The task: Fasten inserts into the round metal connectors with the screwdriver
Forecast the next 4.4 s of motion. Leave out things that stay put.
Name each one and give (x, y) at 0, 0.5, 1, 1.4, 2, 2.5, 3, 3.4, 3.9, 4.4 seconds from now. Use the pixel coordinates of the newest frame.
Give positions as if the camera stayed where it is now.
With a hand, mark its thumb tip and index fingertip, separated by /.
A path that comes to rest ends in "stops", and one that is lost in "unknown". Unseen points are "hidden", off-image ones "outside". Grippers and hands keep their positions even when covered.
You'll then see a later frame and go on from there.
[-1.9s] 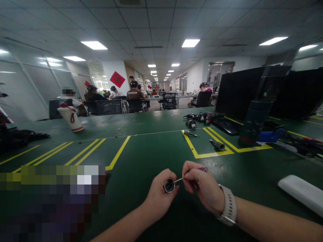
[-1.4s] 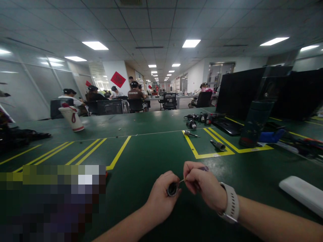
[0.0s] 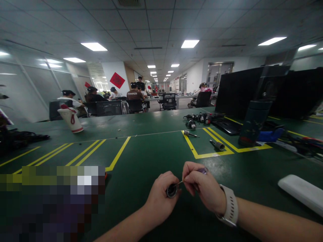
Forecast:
purple-handled screwdriver: (193, 175) (193, 177) (191, 174) (194, 178) (195, 166) (181, 186) (196, 151) (204, 147) (185, 129) (185, 134)
round metal connector: (172, 190) (170, 191) (168, 188) (168, 188) (162, 181) (169, 186) (192, 150) hidden hidden hidden
left hand: (179, 190)/(177, 194) (179, 189)/(177, 193) (180, 189)/(174, 193) (182, 189)/(175, 192) (177, 179)/(171, 182) (180, 195)/(178, 172) (175, 184)/(171, 162) (176, 187)/(174, 165) (175, 185)/(175, 167) (175, 183)/(176, 168)
right hand: (187, 180)/(186, 182) (186, 183)/(185, 184) (187, 177)/(186, 178) (186, 183)/(186, 185) (192, 167)/(192, 168) (173, 199)/(171, 191) (194, 154)/(191, 155) (200, 149)/(201, 147) (184, 134)/(185, 131) (182, 136)/(182, 133)

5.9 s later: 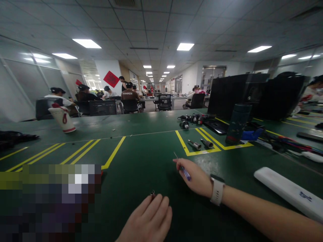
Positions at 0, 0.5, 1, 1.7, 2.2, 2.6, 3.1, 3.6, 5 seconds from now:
purple-handled screwdriver: (184, 169) (179, 174) (202, 190) (201, 194) (197, 223) (187, 238) (181, 239) (174, 237) (199, 223)
round metal connector: (153, 196) (150, 194) (150, 203) (154, 208) (155, 211) (155, 213) (156, 217) hidden (156, 209)
left hand: (165, 221)/(172, 212) (148, 204)/(163, 199) (148, 206)/(161, 194) (156, 217)/(159, 194) unknown
right hand: (182, 172)/(177, 170) (177, 178)/(173, 174) (190, 188)/(189, 199) (190, 199)/(191, 204) (185, 232)/(178, 236) outside outside outside (188, 224)/(185, 236)

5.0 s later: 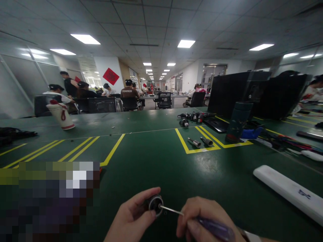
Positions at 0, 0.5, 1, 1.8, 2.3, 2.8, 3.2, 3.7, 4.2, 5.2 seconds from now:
purple-handled screwdriver: (198, 219) (180, 230) (185, 218) (192, 204) (195, 216) (187, 228) (183, 230) (184, 232) (205, 158) (179, 158)
round metal connector: (155, 205) (156, 209) (157, 214) (152, 203) (157, 205) (157, 210) (157, 211) (156, 206) (154, 186) (161, 154)
right hand: (187, 221)/(184, 232) outside unknown

